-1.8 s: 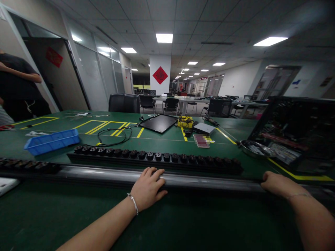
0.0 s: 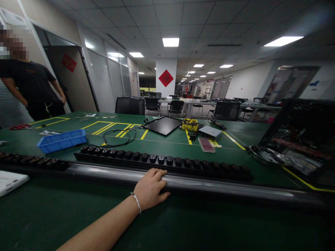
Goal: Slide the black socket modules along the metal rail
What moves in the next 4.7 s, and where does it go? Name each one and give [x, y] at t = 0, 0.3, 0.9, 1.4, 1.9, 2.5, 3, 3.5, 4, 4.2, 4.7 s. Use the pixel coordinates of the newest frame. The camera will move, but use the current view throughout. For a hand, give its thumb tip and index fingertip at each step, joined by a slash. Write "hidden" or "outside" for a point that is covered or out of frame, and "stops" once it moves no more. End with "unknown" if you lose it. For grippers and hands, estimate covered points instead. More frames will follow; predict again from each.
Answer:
black socket module: [62, 165] [62, 165] [62, 165] [62, 165] [64, 164] [66, 164] [67, 164] [98, 170] [112, 173] [115, 173] [135, 175]
left hand: [168, 194]/[165, 187] [168, 195]/[164, 187] [168, 194]/[165, 186] [158, 178]/[160, 171] [76, 159]/[63, 158] unknown

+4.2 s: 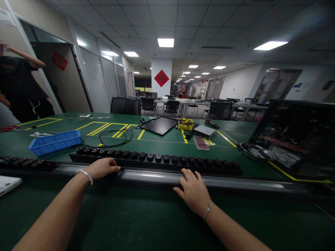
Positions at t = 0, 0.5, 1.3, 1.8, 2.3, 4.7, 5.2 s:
black socket module: [114, 172] [134, 173] [151, 174] [160, 175] [169, 175] [286, 187] hidden
left hand: [121, 168]/[116, 169] [132, 174]/[133, 168] [143, 200]/[147, 174] [150, 198]/[157, 175] [155, 193]/[165, 174] [156, 189]/[163, 171] [156, 190]/[163, 170]
right hand: [176, 187]/[180, 182] [176, 186]/[180, 182] [175, 187]/[180, 181] [176, 187]/[171, 173] [174, 190]/[162, 178] [286, 183]/[293, 183] unknown

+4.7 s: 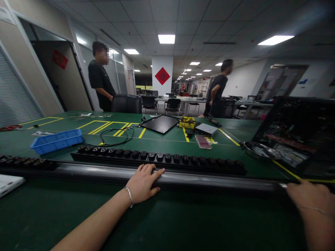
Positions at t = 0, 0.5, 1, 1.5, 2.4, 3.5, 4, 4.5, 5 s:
black socket module: [51, 165] [51, 165] [51, 165] [51, 165] [55, 163] [58, 164] [63, 166] [85, 168] [114, 172]
left hand: [157, 189]/[164, 170] [157, 189]/[164, 169] [157, 189]/[164, 170] [159, 184]/[161, 170] [71, 161]/[44, 160] [67, 162]/[52, 164] [73, 163]/[64, 165] [90, 166]/[82, 167] [120, 170]/[114, 170]

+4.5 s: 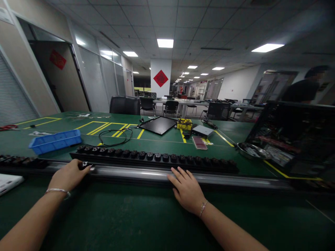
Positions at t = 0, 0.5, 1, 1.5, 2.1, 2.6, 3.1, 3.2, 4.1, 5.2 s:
black socket module: [86, 167] [115, 170] [149, 172] [168, 173] [172, 173] [185, 173] [191, 175] [192, 174] [235, 174] [275, 183]
left hand: [90, 165]/[82, 167] [120, 169]/[114, 169] [148, 177]/[148, 169] [164, 186]/[167, 170] [165, 189]/[169, 172] [164, 188]/[170, 174] [163, 188]/[170, 174] [163, 187]/[170, 174] [164, 188]/[166, 180] [164, 187]/[164, 182]
right hand: [176, 188]/[167, 176] [175, 188]/[167, 176] [175, 188]/[168, 172] [176, 189]/[165, 176] [175, 189]/[168, 176] [184, 177]/[184, 178] [191, 176]/[189, 173] [192, 176]/[190, 173] [240, 176]/[233, 175] [276, 182]/[279, 179]

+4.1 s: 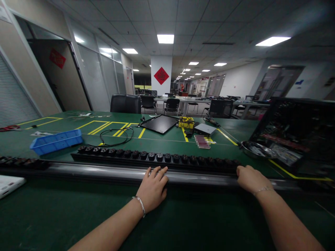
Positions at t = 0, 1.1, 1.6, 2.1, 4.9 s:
black socket module: [239, 175] [281, 184] hidden hidden hidden
right hand: [245, 177]/[238, 176] [282, 182]/[286, 180] [285, 182]/[297, 180] [264, 155]/[271, 148] [172, 189]/[176, 184]

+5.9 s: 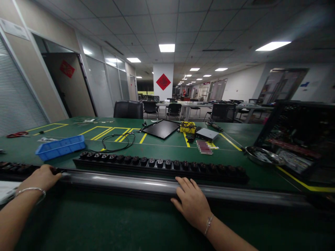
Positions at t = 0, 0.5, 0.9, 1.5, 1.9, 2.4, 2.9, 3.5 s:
black socket module: [55, 172] [78, 175] [108, 179] [134, 182] [144, 183] [152, 185] [159, 186] [172, 191]
left hand: [63, 171]/[54, 172] [85, 173]/[76, 174] [110, 178]/[106, 177] [127, 194]/[132, 176] [133, 195]/[140, 180] [138, 197]/[148, 182] [145, 200]/[154, 182] [168, 204]/[173, 184]
right hand: [173, 198]/[176, 192] [173, 198]/[176, 193] [174, 198]/[176, 193] [177, 199]/[177, 194] [182, 200]/[183, 194] [192, 204]/[190, 196] [182, 192]/[181, 177] [179, 191]/[174, 187]

